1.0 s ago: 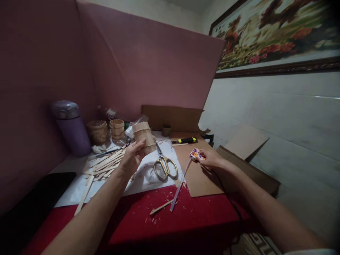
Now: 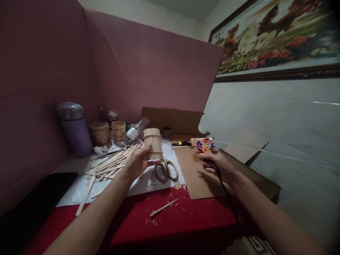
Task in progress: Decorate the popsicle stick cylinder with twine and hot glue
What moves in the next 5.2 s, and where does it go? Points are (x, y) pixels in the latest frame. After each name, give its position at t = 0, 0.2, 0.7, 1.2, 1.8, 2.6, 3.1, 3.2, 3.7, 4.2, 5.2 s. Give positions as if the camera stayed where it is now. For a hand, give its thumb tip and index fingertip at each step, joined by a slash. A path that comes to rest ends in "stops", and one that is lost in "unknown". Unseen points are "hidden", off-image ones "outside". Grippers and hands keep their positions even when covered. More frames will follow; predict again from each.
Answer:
floral patterned hot glue gun: (204, 146) (194, 147) (180, 140) (180, 140) (175, 147) stops
left hand: (152, 146)/(155, 143) (153, 147)/(158, 146) (149, 144)/(156, 143) (144, 143)/(153, 142) (150, 146)/(155, 144) (156, 148)/(158, 143) stops
right hand: (200, 155)/(197, 151) (192, 159)/(190, 158) (176, 153)/(179, 163) (174, 151)/(177, 163) (170, 158)/(174, 171) stops

